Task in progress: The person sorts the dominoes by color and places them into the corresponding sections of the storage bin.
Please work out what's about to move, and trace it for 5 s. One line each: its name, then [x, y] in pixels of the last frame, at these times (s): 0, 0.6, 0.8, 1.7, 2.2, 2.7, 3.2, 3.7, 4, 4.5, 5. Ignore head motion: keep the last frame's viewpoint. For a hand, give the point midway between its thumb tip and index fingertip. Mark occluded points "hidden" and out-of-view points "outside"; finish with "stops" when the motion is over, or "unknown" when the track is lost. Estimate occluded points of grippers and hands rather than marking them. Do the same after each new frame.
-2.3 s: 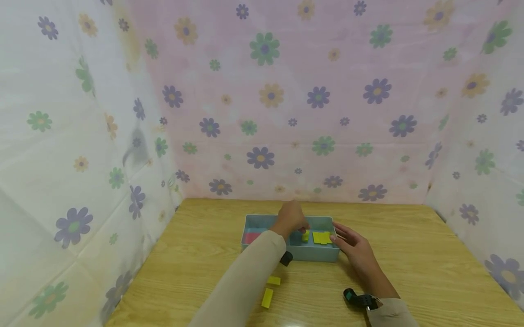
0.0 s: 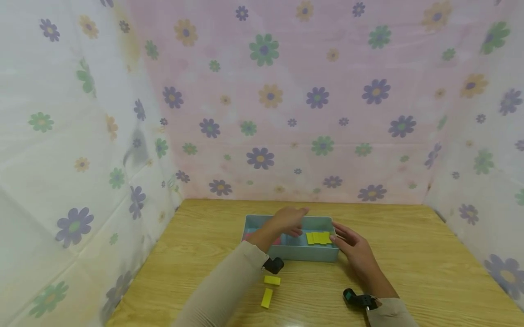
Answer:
yellow domino: [273, 280] [273, 280] [273, 280] [273, 280] [274, 278] [275, 276] [277, 274] [278, 273] [278, 274] [280, 272] [284, 266]
left hand: [311, 212] [298, 223] [291, 233] [283, 268] [282, 272] [282, 273] [282, 275] [283, 276] [284, 277] [286, 275] [290, 266]

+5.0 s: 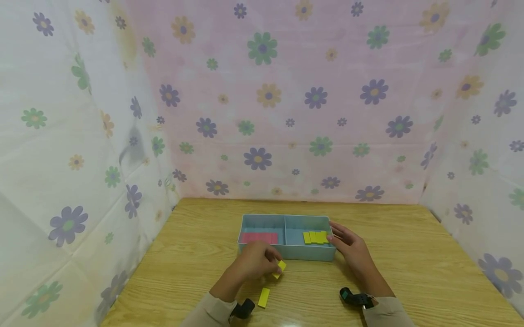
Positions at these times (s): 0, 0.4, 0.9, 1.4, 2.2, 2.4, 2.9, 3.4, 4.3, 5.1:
yellow domino: [280, 268] [284, 262] [289, 248] [292, 231] [297, 221] [298, 221] [299, 225] [298, 227] [301, 232] [301, 239]
left hand: [286, 267] [292, 260] [297, 246] [298, 229] [302, 218] [303, 220] [304, 224] [304, 225] [307, 230] [321, 218]

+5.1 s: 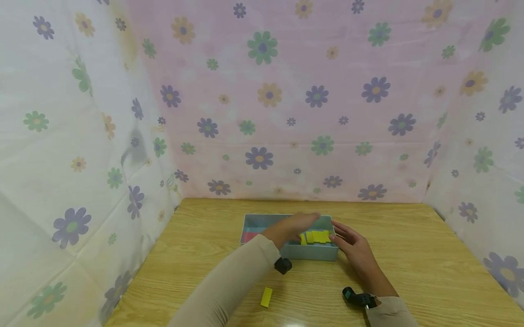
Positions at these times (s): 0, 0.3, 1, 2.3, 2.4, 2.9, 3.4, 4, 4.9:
yellow domino: [266, 297] [266, 297] [266, 297] [266, 297] [266, 297] [266, 297] [267, 297] [269, 292] [277, 285]
left hand: [323, 217] [324, 218] [324, 219] [300, 246] [295, 252] [274, 279] [269, 291] [274, 289] [282, 284]

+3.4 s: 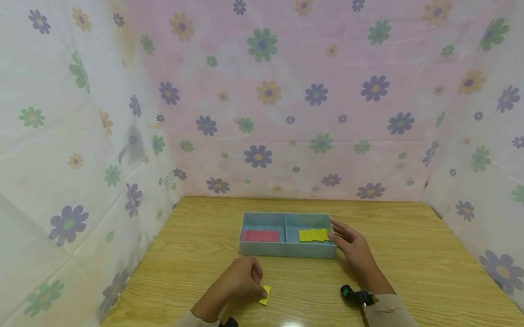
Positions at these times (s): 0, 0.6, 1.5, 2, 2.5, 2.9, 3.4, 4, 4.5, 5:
yellow domino: [265, 295] [268, 290] [276, 283] [278, 279] [277, 275] [277, 274] [278, 274] [284, 264] [290, 250] [295, 236]
left hand: [268, 289] [272, 287] [280, 282] [282, 277] [283, 280] [283, 279] [283, 279] [289, 266] [296, 252] [300, 238]

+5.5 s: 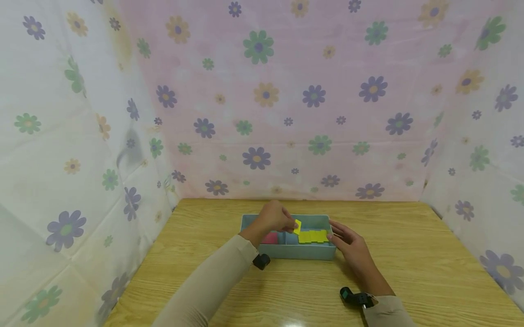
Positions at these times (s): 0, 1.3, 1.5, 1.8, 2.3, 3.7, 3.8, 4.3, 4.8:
yellow domino: [296, 227] [297, 234] [296, 234] [296, 234] stops
left hand: [301, 227] [301, 230] [301, 230] [301, 229] [301, 227] [321, 223] [321, 222] [319, 221] [316, 217]

